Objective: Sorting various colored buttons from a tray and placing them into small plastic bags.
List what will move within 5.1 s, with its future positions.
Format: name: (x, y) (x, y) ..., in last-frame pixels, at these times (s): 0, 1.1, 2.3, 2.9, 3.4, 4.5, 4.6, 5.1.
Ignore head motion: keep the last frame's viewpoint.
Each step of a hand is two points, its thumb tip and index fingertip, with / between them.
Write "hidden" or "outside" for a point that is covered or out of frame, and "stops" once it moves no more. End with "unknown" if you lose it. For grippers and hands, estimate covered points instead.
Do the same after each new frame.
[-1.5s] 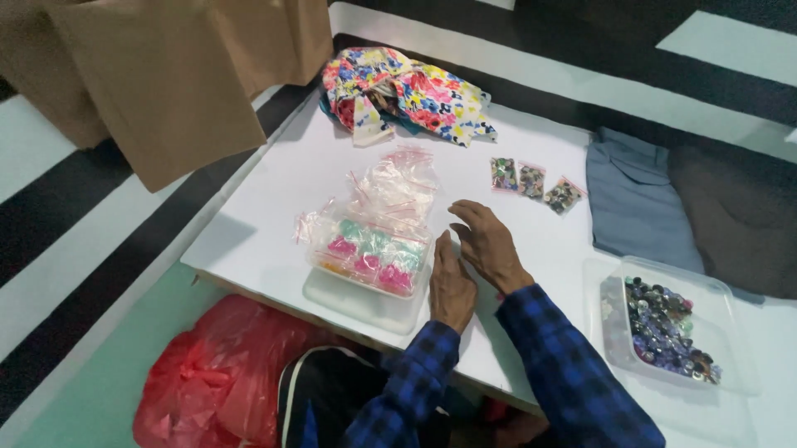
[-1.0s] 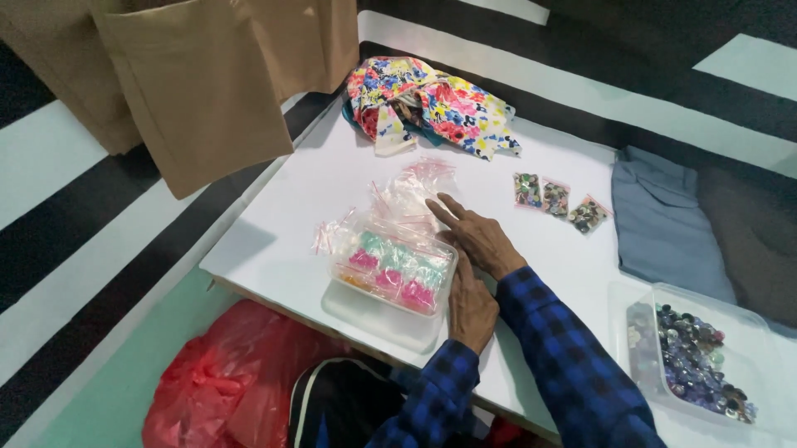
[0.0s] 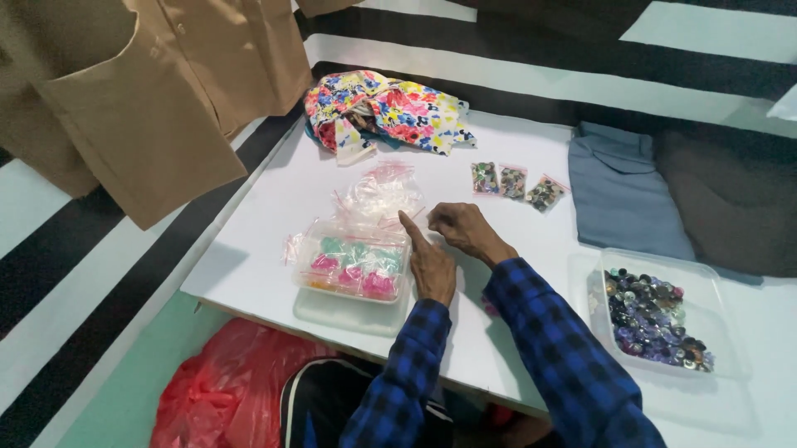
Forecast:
small clear zip bag: (421, 218) (468, 230) (502, 279) (503, 274) (501, 278) (508, 314) (505, 316) (476, 305)
left hand: (436, 249)/(401, 214) (477, 234)/(463, 225) (505, 284)/(505, 278) (492, 277)/(493, 273) (486, 273)/(496, 269) (494, 319)/(506, 315) (492, 321)/(505, 318) (462, 303)/(467, 301)
right hand: (434, 221)/(428, 222) (488, 225)/(481, 226) (508, 273)/(502, 263) (515, 279)/(515, 268) (515, 283)/(503, 282) (522, 318)/(513, 316) (518, 329)/(503, 315) (504, 317)/(506, 274)

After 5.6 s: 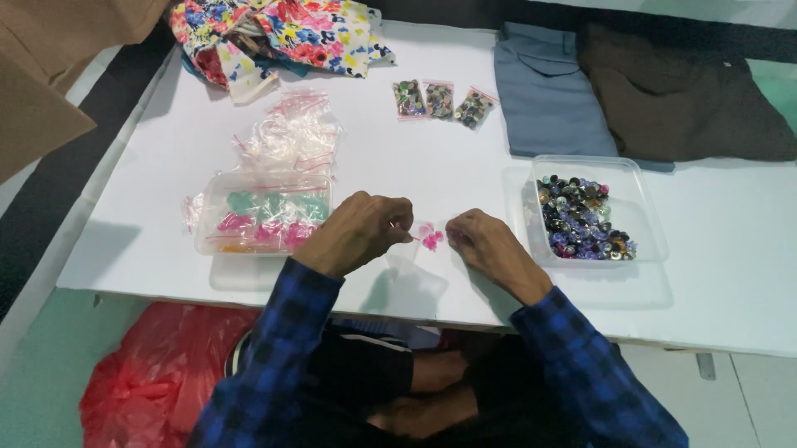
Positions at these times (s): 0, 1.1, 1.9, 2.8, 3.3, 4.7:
small clear zip bag: (416, 240) (414, 243) (402, 241) stops
bunch of pink buttons: (431, 238) (431, 238) (431, 238) (427, 240) (429, 240) (406, 246)
left hand: (406, 238)/(408, 231) (401, 235)/(408, 229) (390, 238)/(396, 230) (385, 236)/(390, 230) (390, 236)/(395, 232) (395, 235)/(399, 229)
right hand: (452, 239)/(449, 232) (437, 228)/(428, 207) (443, 238)/(441, 227) (445, 241)/(418, 228) (454, 232)/(444, 226) (441, 225)/(435, 214)

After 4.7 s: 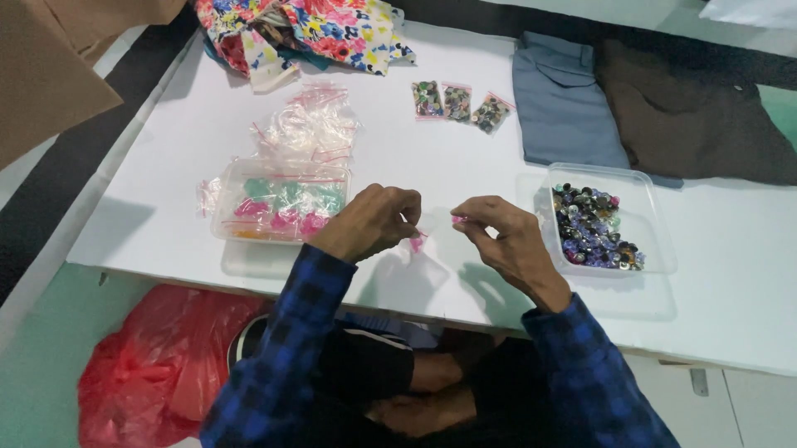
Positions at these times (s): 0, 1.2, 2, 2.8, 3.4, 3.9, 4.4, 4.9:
small clear zip bag: (418, 240) (433, 234) (429, 242) (286, 203) (282, 211) (285, 213) (288, 216) (291, 218)
bunch of pink buttons: (417, 244) (429, 245) (428, 250) (288, 221) (280, 223) (282, 224) stops
left hand: (410, 232)/(414, 226) (442, 229)/(429, 185) (441, 226)/(433, 223) (290, 181)/(285, 172) (297, 182)/(296, 157) (290, 189)/(293, 167) (289, 190)/(291, 167) (280, 174)/(279, 152)
right hand: (456, 225)/(452, 213) (450, 240)/(453, 188) (448, 220)/(435, 223) (290, 223)/(299, 183) (288, 237)/(297, 209) (269, 268)/(274, 215) (280, 264)/(278, 214) (290, 261)/(292, 200)

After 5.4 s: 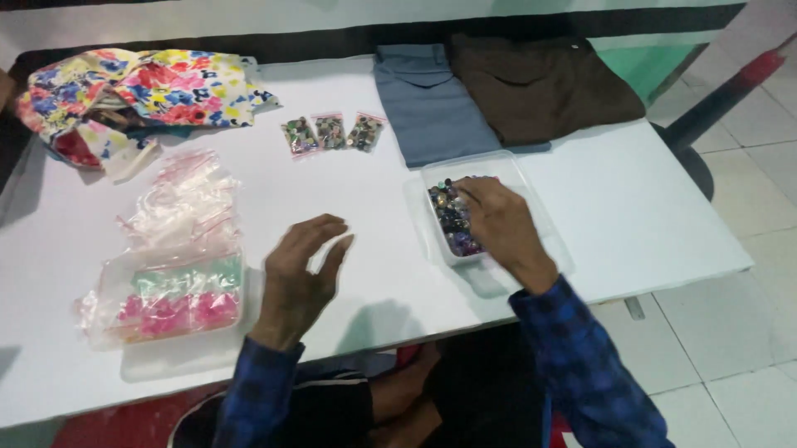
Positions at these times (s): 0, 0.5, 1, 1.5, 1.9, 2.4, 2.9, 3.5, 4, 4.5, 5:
left hand: (351, 240)/(347, 230) (469, 203)/(479, 200) (466, 200)/(470, 180) (465, 205)/(470, 193) (466, 204)/(472, 192) (464, 205)/(471, 192) (465, 202)/(470, 189) (474, 204)/(473, 187) (469, 193)/(475, 182) (468, 194)/(473, 187) (466, 192)/(470, 181)
right hand: (462, 194)/(455, 187) (503, 196)/(496, 192) (490, 190)/(481, 185) (496, 195)/(484, 184) (489, 200)/(485, 194) (488, 197)/(479, 198) (494, 194)/(484, 195) (491, 193)/(477, 186) (489, 211)/(477, 217) (509, 208)/(491, 213) (486, 195)/(484, 191)

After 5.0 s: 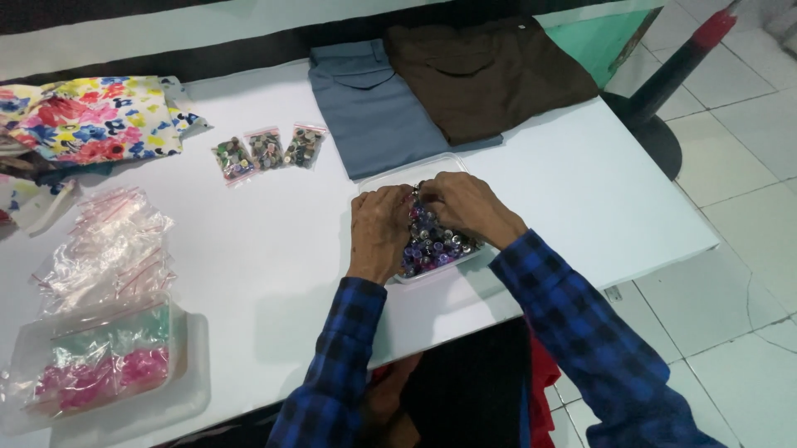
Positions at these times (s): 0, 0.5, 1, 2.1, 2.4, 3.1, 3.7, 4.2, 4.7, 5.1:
few pink buttons: hidden hidden (419, 200) (297, 283) (297, 285) (302, 290) stops
left hand: (408, 202)/(412, 189) (409, 201)/(413, 192) (415, 202)/(416, 191) (294, 290)/(288, 274) (295, 293)/(288, 276) (396, 227)/(403, 218) (407, 218)/(410, 194) (415, 215)/(416, 196) (410, 206)/(413, 194) (415, 206)/(415, 199)
right hand: (430, 203)/(429, 198) (425, 203)/(414, 196) (422, 192)/(415, 190) (288, 293)/(285, 270) (292, 294)/(286, 268) (459, 197)/(455, 198) (439, 199)/(435, 196) (416, 204)/(418, 210) (429, 228)/(414, 235) (430, 239)/(415, 244)

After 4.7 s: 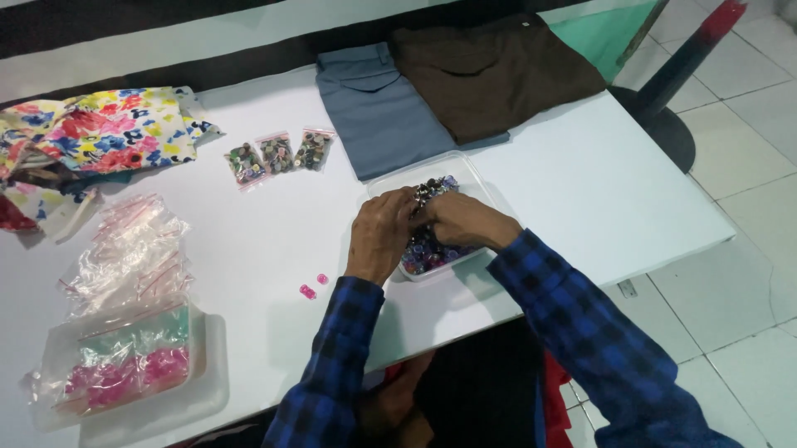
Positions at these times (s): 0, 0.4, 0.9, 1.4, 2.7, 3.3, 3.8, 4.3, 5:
left hand: (413, 205)/(416, 193) (418, 204)/(418, 198) (401, 198)/(402, 186) (396, 198)/(397, 185) (392, 197)/(393, 186) (393, 199)/(395, 190) (394, 200)/(395, 192) (398, 207)/(401, 198) (374, 232)/(378, 227)
right hand: (433, 226)/(419, 233) (434, 237)/(420, 242) (423, 225)/(420, 215) (415, 220)/(421, 226) (403, 226)/(410, 225) (422, 221)/(415, 222) (393, 216)/(400, 216) (414, 202)/(407, 196) (366, 228)/(364, 223)

